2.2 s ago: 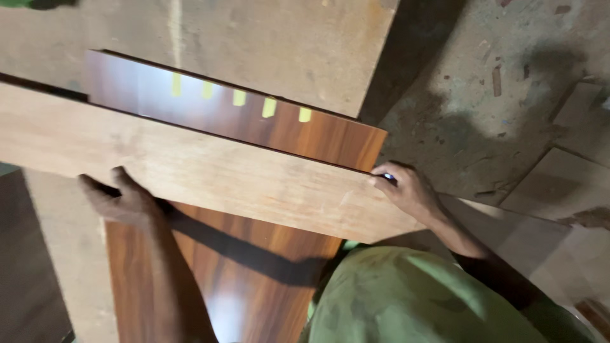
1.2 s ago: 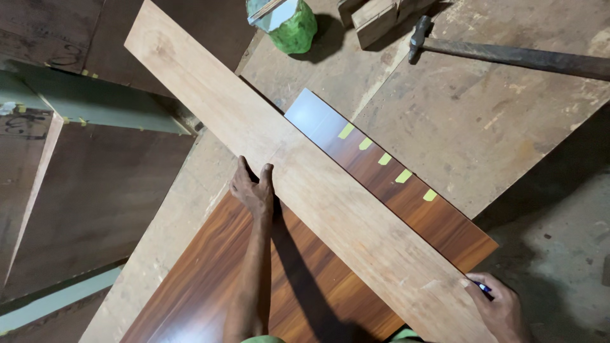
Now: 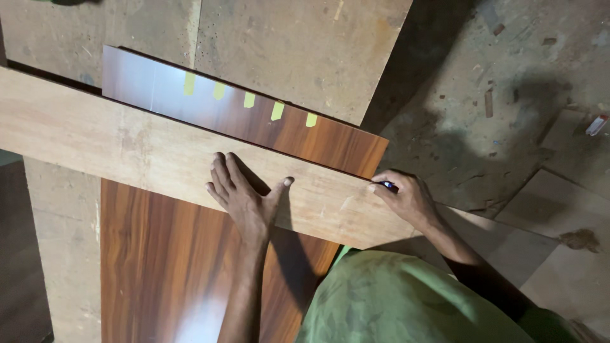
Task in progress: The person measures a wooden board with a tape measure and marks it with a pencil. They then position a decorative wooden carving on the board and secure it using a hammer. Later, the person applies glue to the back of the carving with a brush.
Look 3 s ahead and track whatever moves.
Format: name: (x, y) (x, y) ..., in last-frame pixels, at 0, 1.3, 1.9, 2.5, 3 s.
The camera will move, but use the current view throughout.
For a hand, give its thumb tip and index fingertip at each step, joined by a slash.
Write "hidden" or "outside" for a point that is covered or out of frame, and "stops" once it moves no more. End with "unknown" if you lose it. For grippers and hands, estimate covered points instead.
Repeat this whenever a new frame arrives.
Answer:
long pale plywood plank: (195, 164) (167, 137) (167, 141) (179, 148) (206, 142)
white and blue pen: (386, 185) (186, 83) (339, 138) (327, 143) (429, 164)
left hand: (290, 182)/(227, 159) (299, 164)/(233, 139) (298, 166)/(231, 141) (296, 170)/(231, 144) (289, 158)/(225, 133)
right hand: (372, 187)/(375, 181) (184, 90)/(196, 86) (334, 143)/(330, 139) (322, 146)/(316, 143) (412, 170)/(414, 155)

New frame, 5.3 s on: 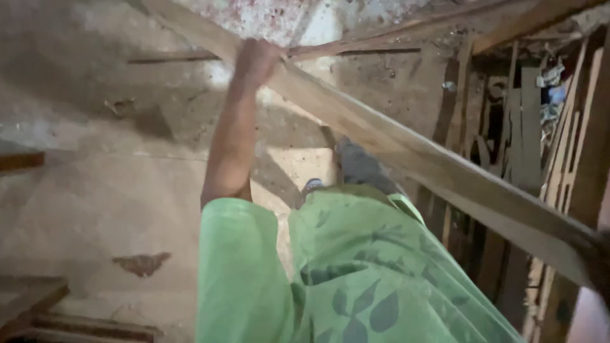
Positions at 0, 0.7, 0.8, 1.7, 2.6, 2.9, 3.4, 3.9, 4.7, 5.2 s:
long pale plywood plank: (367, 133) (301, 32) (306, 9) (461, 10) stops
white and blue pen: hidden outside outside (388, 222) (445, 339) outside (588, 298) (565, 301) stops
left hand: (288, 58)/(291, 43) outside outside (397, 119)/(405, 112) (585, 334)/(587, 338) (607, 293)/outside outside outside outside outside
right hand: (553, 241)/(574, 247) (425, 4)/(432, 5) outside (387, 219)/(375, 223) (452, 335)/(450, 329) outside/(543, 341) (582, 289)/(600, 291) (545, 281)/(572, 293) stops

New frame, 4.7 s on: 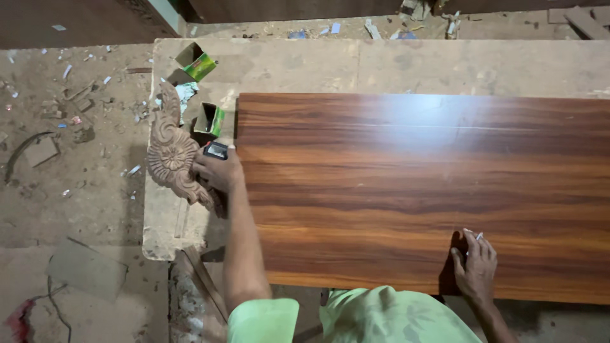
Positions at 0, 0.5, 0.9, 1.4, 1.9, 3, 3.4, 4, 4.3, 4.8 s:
white and blue pen: (475, 242) (475, 240) (436, 241) (363, 241) (328, 274) (420, 270) (421, 268) (429, 270) (425, 302) (340, 268)
black and red tape measure: (216, 152) (208, 152) (275, 213) (339, 266) (321, 292) (406, 283) (405, 283) (418, 285) (417, 287) (427, 285)
left hand: (230, 146)/(194, 153) (218, 147)/(194, 148) (292, 219)/(249, 193) (357, 273)/(313, 231) (314, 283)/(313, 273) (237, 260)/(227, 252) (239, 259)/(224, 250) (411, 283)/(418, 265) (414, 290)/(421, 270) (418, 280)/(423, 264)
right hand: (452, 251)/(466, 230) (453, 248)/(467, 228) (389, 219)/(390, 195) (358, 280)/(354, 250) (332, 295)/(322, 280) (425, 290)/(413, 270) (425, 291)/(414, 269) (432, 295)/(421, 270) (418, 288)/(408, 272) (330, 270)/(336, 268)

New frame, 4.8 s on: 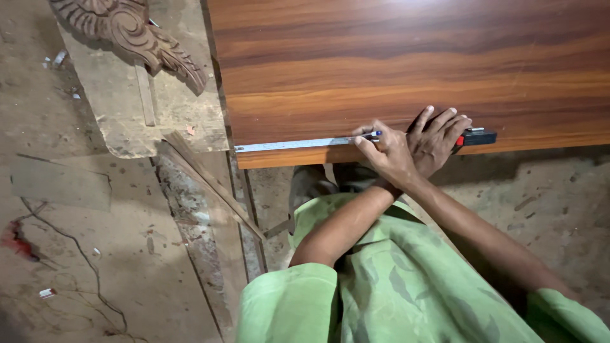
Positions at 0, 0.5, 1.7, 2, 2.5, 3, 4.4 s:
white and blue pen: (370, 134) (376, 134) (355, 135) (355, 134) (397, 121) (353, 138) (354, 138)
black and red tape measure: (476, 138) (477, 138) (478, 138) (477, 138) (477, 139) (366, 191) (355, 181)
left hand: (457, 136)/(467, 116) (455, 139)/(468, 116) (455, 138)/(466, 117) (456, 138)/(467, 117) (453, 139)/(460, 120) (357, 201)/(351, 190) (348, 193)/(339, 182)
right hand: (358, 138)/(364, 136) (367, 137)/(369, 132) (348, 137)/(349, 131) (349, 136)/(350, 129) (394, 121)/(391, 115) (350, 138)/(347, 132) (347, 140)/(346, 135)

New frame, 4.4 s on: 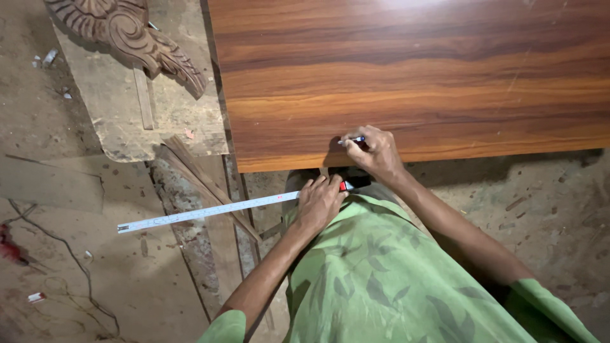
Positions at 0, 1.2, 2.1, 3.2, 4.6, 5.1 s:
white and blue pen: (354, 140) outside outside outside outside outside
black and red tape measure: (355, 183) outside outside outside outside outside
left hand: (347, 195)/(338, 184) (237, 9)/(237, 9) outside outside outside outside
right hand: (347, 142)/(346, 138) outside outside outside outside outside

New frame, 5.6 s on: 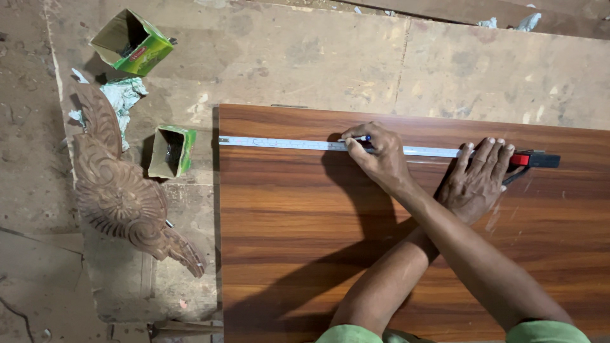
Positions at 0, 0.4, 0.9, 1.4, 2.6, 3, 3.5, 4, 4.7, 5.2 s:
white and blue pen: (356, 139) (355, 139) (448, 182) (476, 205) (355, 136) (355, 135) (364, 137) (396, 227) (295, 263) (195, 198)
black and red tape measure: (536, 159) (535, 158) (534, 157) (501, 188) (367, 237) (366, 236) (365, 233) (387, 246) (204, 249) (118, 265)
left hand: (502, 186)/(507, 147) (502, 188)/(506, 145) (496, 176)/(503, 143) (470, 192)/(476, 176) (339, 244)/(347, 225) (342, 244)/(347, 224) (338, 240)/(345, 221) (368, 262)/(365, 234) (230, 248)/(172, 223) (135, 254)/(94, 244)
right hand: (353, 138)/(349, 136) (352, 140)/(347, 138) (444, 182)/(441, 172) (464, 203)/(466, 191) (353, 139)/(349, 136) (353, 138)/(349, 133) (360, 139)/(357, 133) (384, 253)/(387, 232) (279, 287)/(279, 263) (190, 233)/(189, 194)

